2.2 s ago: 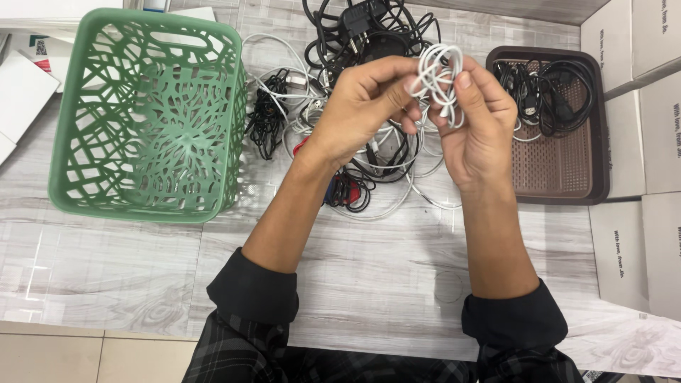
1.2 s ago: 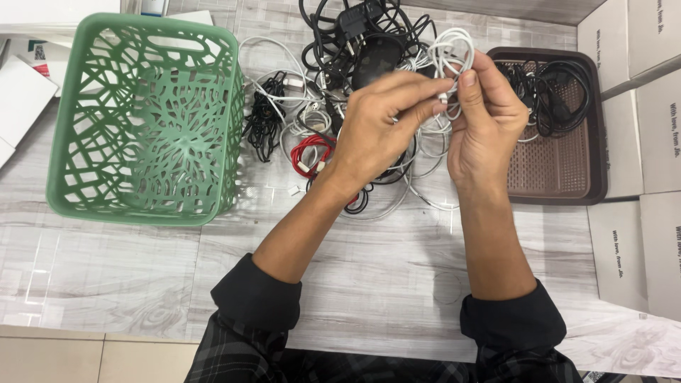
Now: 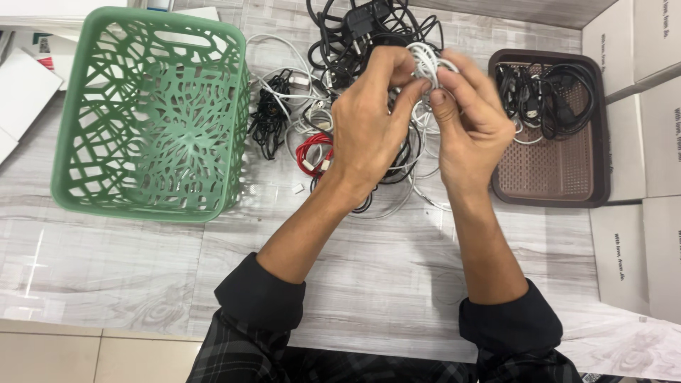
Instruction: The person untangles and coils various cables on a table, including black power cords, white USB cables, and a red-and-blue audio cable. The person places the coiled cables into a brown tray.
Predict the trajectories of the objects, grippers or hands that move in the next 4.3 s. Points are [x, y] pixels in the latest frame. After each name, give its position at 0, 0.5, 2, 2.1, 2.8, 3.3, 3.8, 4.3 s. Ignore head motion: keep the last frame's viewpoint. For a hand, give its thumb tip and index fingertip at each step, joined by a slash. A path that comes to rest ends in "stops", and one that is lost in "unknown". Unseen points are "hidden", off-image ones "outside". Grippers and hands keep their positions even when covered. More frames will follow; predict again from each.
coiled white earphone cable: [428, 66] [428, 66] [420, 96] [424, 92] [420, 89] [423, 75] [430, 68] [456, 66]
left hand: [425, 81]/[411, 61] [422, 86]/[409, 38] [419, 106]/[436, 77] [420, 101]/[434, 78] [413, 79]/[421, 60] [414, 82]/[416, 48] [427, 80]/[425, 48] [442, 93]/[433, 43]
right hand: [431, 94]/[441, 71] [435, 95]/[445, 74] [424, 104]/[440, 83] [430, 99]/[445, 70] [458, 88]/[445, 61] [462, 89]/[464, 59] [443, 95]/[450, 66] [462, 97]/[473, 75]

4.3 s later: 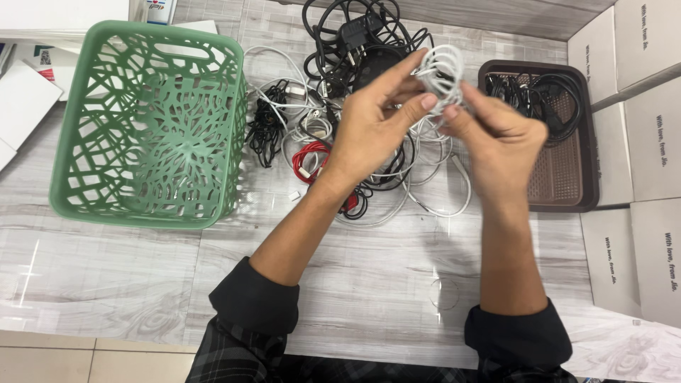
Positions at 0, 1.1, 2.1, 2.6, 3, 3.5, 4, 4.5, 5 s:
coiled white earphone cable: [441, 77] [497, 148] [496, 156] stops
red-and-blue device with black cord: [351, 202] [351, 202] [351, 202] [316, 188] [355, 107] [407, 91] [416, 78] [388, 48] [414, 60]
left hand: [431, 101]/[420, 55] [420, 98]/[426, 79] [330, 101]/[345, 63] [343, 92]/[341, 73] [364, 68]/[372, 57] [394, 78]/[387, 77] [424, 122]/[413, 29] [366, 51]/[358, 25] [393, 78]/[388, 24]
right hand: [450, 106]/[459, 84] [500, 173]/[494, 161] [394, 119]/[401, 102] [340, 219]/[325, 175] [383, 120]/[379, 96] [450, 83]/[436, 88] [449, 90]/[447, 59] [447, 92]/[444, 58] [436, 96]/[440, 62]

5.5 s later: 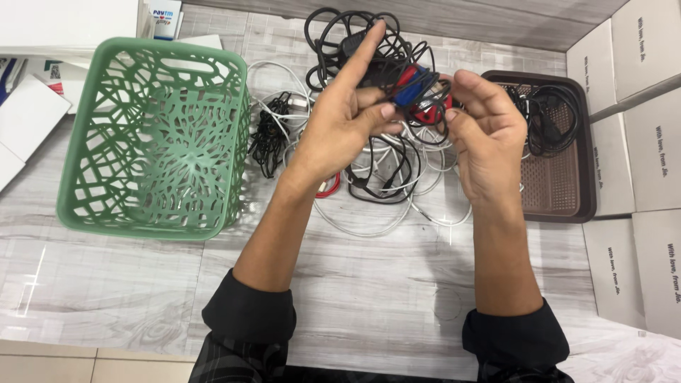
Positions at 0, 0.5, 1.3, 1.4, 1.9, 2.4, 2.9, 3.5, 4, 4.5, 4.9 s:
red-and-blue device with black cord: [419, 94] [504, 71] [450, 90] [443, 96] [410, 86] [403, 86] [259, 32] [417, 92] [487, 75] [443, 111] [430, 99]
left hand: [391, 106]/[378, 27] [265, 39]/[270, 11] [436, 117]/[425, 67] [426, 112]/[422, 80] [380, 84]/[395, 51] [396, 92]/[392, 62] [253, 36]/[245, 20] [396, 92]/[401, 40] [404, 108]/[403, 97] [392, 80]/[403, 81] [420, 113]/[435, 84]
right hand: [451, 111]/[460, 76] [535, 89]/[539, 77] [479, 94]/[485, 66] [466, 97]/[478, 73] [450, 110]/[447, 83] [501, 101]/[513, 90] [643, 99]/[653, 81] [464, 111]/[467, 71] [514, 84]/[500, 72] [451, 109]/[441, 81] [427, 114]/[442, 80]

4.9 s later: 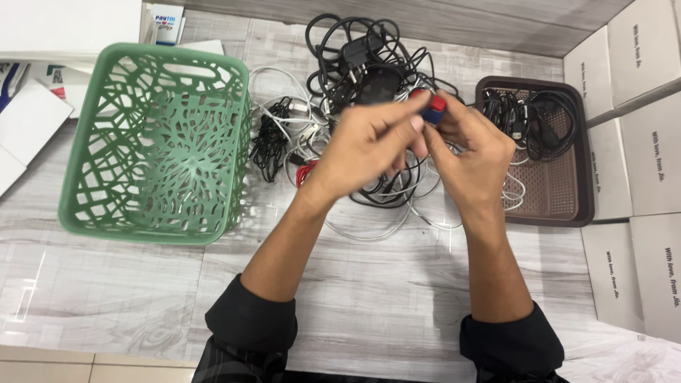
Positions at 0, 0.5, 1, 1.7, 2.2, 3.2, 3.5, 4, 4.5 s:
red-and-blue device with black cord: [428, 106] [418, 95] [428, 97] [455, 109] [420, 139] [452, 123] [427, 153] [414, 157] [407, 170]
left hand: [418, 120]/[433, 92] [427, 129]/[447, 88] [430, 132]/[448, 104] [410, 116]/[399, 117] [397, 112]/[398, 101] [420, 159]/[408, 143] [404, 167]/[396, 155] [383, 140]/[400, 133] [386, 128]/[390, 120]
right hand: [425, 121]/[440, 88] [425, 120]/[453, 73] [451, 111]/[454, 74] [483, 105]/[477, 78] [426, 133]/[416, 111] [480, 109]/[476, 90] [446, 137]/[440, 120] [425, 145]/[420, 127] [413, 160]/[405, 142]

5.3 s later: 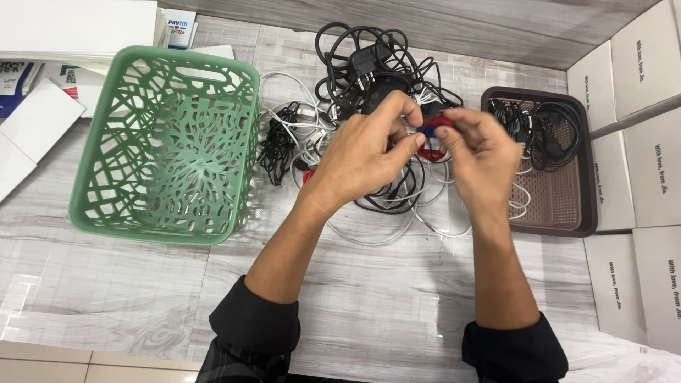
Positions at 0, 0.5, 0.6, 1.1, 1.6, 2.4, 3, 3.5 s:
red-and-blue device with black cord: [434, 138] [472, 115] [468, 114] [433, 161] [434, 148] [471, 114] [440, 150] [437, 164]
left hand: [419, 138]/[413, 122] [437, 171]/[427, 159] [431, 174]/[422, 162] [411, 155]/[397, 148] [409, 128]/[416, 115] [444, 165]/[433, 153] [402, 143]/[412, 135] [408, 128]/[416, 118]
right hand: [439, 126]/[447, 109] [505, 103]/[504, 95] [503, 105]/[499, 96] [448, 143]/[447, 127] [425, 152]/[432, 131] [505, 108]/[506, 100] [464, 133]/[461, 120] [439, 159]/[439, 137]

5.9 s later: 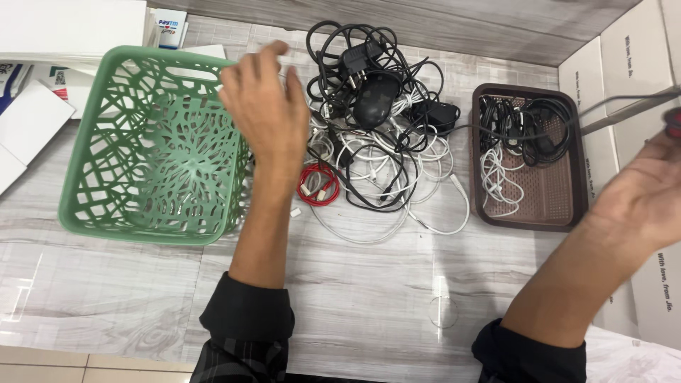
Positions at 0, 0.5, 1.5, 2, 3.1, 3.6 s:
red-and-blue device with black cord: [674, 122] [493, 116] [515, 112] [439, 149] [460, 114] [477, 113]
left hand: [288, 66]/[280, 50] [443, 128]/[438, 68] [443, 158]/[431, 164] [419, 126]/[396, 140] [430, 179]/[464, 162] [397, 128]/[413, 87]
right hand: outside [521, 107]/[536, 78] [548, 102]/[543, 80] [453, 141]/[453, 114] [479, 105]/[488, 82] [500, 104]/[510, 79]

